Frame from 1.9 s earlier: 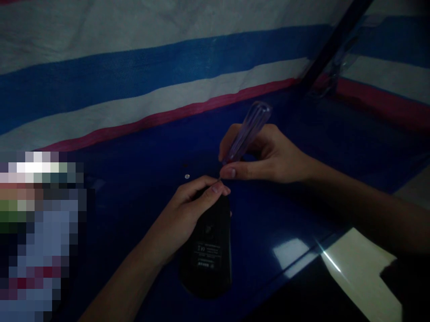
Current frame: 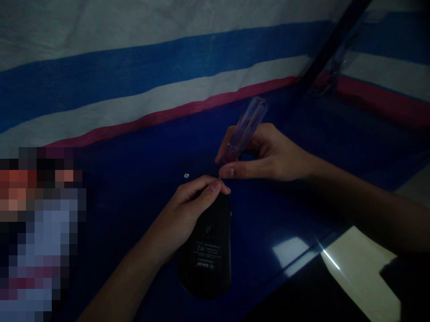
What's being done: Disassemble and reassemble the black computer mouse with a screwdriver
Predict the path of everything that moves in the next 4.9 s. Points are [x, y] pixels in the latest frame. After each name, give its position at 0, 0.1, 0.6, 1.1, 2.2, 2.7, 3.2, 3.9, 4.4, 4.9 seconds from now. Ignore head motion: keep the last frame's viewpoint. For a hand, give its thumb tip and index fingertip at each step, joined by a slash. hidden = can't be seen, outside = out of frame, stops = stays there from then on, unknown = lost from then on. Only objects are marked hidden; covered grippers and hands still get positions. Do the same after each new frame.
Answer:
right hand: [219, 177]/[218, 169] [219, 177]/[217, 170] [219, 177]/[218, 169] [219, 178]/[218, 171] [217, 178]/[223, 171] [216, 178]/[228, 171] [220, 185]/[213, 174] [220, 181]/[214, 180] [220, 187]/[211, 180] [216, 190]/[216, 182]

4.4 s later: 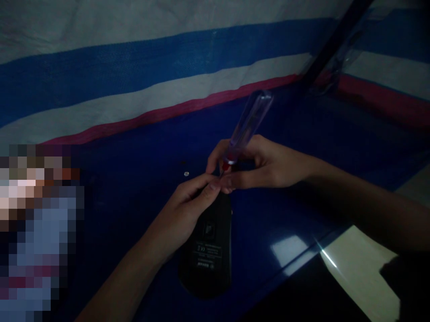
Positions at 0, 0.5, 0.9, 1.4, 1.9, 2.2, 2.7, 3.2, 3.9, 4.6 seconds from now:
screwdriver with clear purple handle: [243, 134] [239, 132] [240, 134] [237, 131] [236, 134] [255, 137] [266, 120] [273, 111] [229, 157] [222, 138]
left hand: [223, 179]/[229, 188] [225, 183]/[230, 191] [226, 182]/[232, 190] [226, 180]/[233, 189] [225, 179]/[231, 189] [229, 187]/[231, 190] [228, 189]/[230, 187] [226, 184]/[230, 187] [226, 185]/[230, 188] [205, 162]/[218, 171]
right hand: [220, 186]/[212, 178] [217, 189]/[216, 180] [219, 185]/[220, 180] [223, 175]/[220, 167] [226, 177]/[217, 171] [218, 176]/[236, 172] [221, 144]/[245, 155] [225, 136]/[248, 147] [234, 148]/[225, 150] [226, 196]/[203, 190]

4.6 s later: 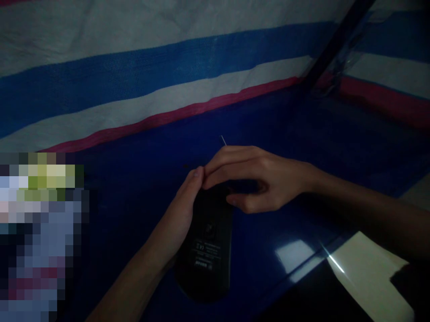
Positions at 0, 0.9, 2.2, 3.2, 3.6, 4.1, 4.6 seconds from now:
black mouse base: [206, 243] [213, 187] [214, 203] [211, 179] stops
black mouse top shell: hidden [227, 173] [214, 190] [212, 165] [211, 164] [211, 163] [212, 159]
left hand: [208, 165]/[221, 174] [243, 207]/[229, 168] [189, 156]/[210, 162] [218, 183]/[188, 148] [215, 183]/[189, 148] [213, 181]/[191, 149] [199, 169]/[191, 150]
right hand: [229, 200]/[206, 194] [226, 191]/[205, 147] [222, 205]/[193, 167] [222, 185]/[203, 147] [220, 182]/[206, 147] [220, 181]/[207, 148] [220, 177]/[207, 142]

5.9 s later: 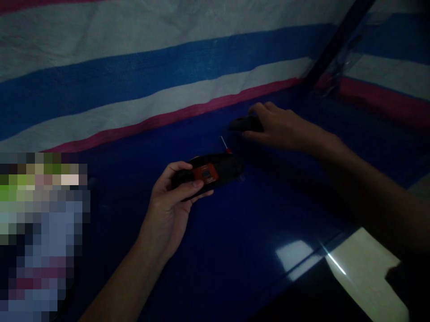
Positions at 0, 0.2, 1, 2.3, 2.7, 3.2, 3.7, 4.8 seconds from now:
black mouse base: [208, 174] [208, 174] [214, 186] [213, 193] [220, 192] [220, 211] stops
black mouse top shell: [249, 124] [248, 134] [251, 137] stops
green and orange circuit board: [202, 175] [202, 175] [216, 183] [218, 181] [216, 172] [220, 159] [216, 179] [206, 173]
left hand: [203, 181]/[191, 169] [205, 180]/[192, 169] [217, 175]/[208, 165] [206, 171]/[212, 171] [201, 170]/[208, 167] [197, 192]/[212, 192] [217, 186]/[214, 170] [205, 180]/[202, 169]
right hand: [243, 135]/[247, 117] [243, 143]/[251, 128] [217, 201]/[206, 185] [210, 205]/[205, 183] [211, 182]/[209, 172] [213, 158]/[220, 159] [210, 176]/[224, 188] [220, 190]/[207, 168]

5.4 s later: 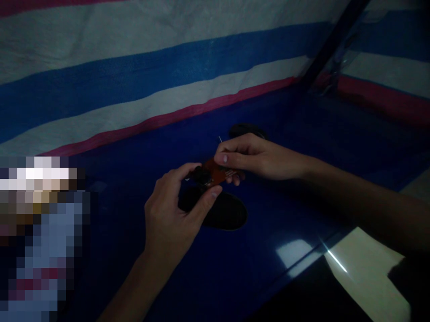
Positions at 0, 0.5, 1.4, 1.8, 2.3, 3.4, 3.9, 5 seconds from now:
green and orange circuit board: [212, 173] [204, 175] [211, 172] [208, 169] [209, 165] [205, 168] [204, 174] [215, 172]
left hand: [211, 184]/[199, 165] [212, 183]/[201, 167] [213, 184]/[204, 169] [215, 187]/[201, 159] [207, 184]/[199, 159] [205, 177]/[203, 167] [189, 169]/[203, 176] [214, 188]/[204, 156]
right hand: [212, 160]/[220, 174] [217, 175]/[217, 178] [223, 189]/[204, 164] [218, 171]/[210, 169] [219, 175]/[202, 152] [216, 182]/[202, 156] [219, 185]/[206, 168] [211, 165]/[222, 175]

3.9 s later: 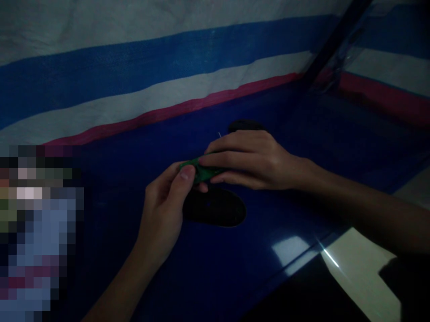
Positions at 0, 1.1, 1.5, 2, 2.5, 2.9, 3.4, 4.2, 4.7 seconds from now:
green and orange circuit board: [202, 171] [213, 169] [205, 171] [209, 173] [204, 170] [217, 167] [204, 166] [202, 185] [209, 173]
left hand: [186, 165]/[201, 173] [212, 186]/[202, 152] [205, 180]/[193, 162] [210, 185]/[204, 159] [206, 177]/[203, 164] [212, 187]/[203, 155] [187, 167]/[196, 167] [192, 170]/[196, 169] [193, 171]/[193, 163]
right hand: [218, 182]/[204, 165] [210, 161]/[220, 173] [214, 185]/[201, 169] [212, 165]/[222, 179] [216, 180]/[206, 176] [208, 161]/[224, 180] [212, 172]/[211, 174] [209, 178]/[200, 170] [213, 164]/[198, 157]

